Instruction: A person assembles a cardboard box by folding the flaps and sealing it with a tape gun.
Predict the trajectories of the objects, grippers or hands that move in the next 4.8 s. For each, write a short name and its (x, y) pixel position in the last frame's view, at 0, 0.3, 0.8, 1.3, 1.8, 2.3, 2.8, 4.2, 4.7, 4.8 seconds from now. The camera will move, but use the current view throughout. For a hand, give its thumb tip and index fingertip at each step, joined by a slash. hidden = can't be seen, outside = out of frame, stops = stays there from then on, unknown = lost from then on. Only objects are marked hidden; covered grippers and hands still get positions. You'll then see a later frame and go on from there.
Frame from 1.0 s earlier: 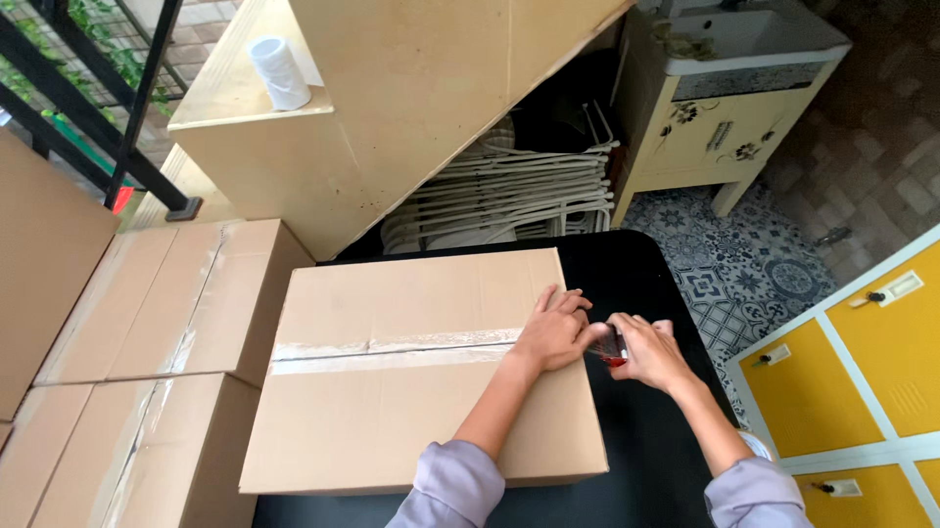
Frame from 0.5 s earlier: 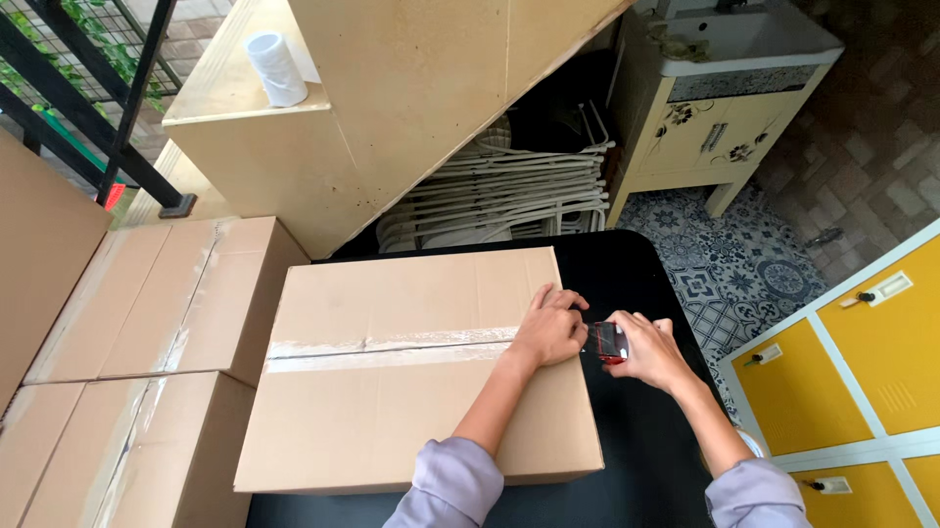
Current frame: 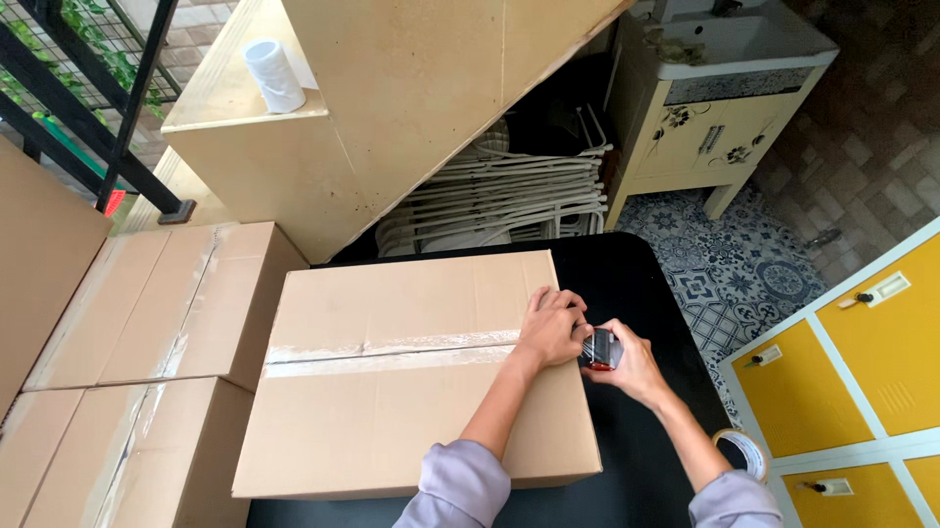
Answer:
taped cardboard box: (419, 370) (419, 370) (419, 370) (419, 370) (419, 370) (419, 370) (419, 370) (407, 367) (409, 393) (408, 393)
red tape dispenser with clear tape: (602, 351) (645, 326) (642, 419) stops
left hand: (590, 329)/(583, 330) (584, 336)/(578, 334) (581, 350)/(585, 272) (543, 316)/(538, 283) (486, 369)/(468, 332) (487, 351)/(469, 317) (579, 305)/(568, 260) (342, 310)/(327, 300) (292, 400)/(286, 369) (288, 399)/(288, 365)
right hand: (580, 375)/(595, 334) (610, 352)/(634, 315) (606, 430)/(607, 374) (593, 429)/(577, 394) (564, 307)/(557, 278) (583, 349)/(584, 316) (541, 347)/(570, 316) (499, 394)/(513, 353) (513, 344)/(513, 315) (509, 358)/(511, 324)

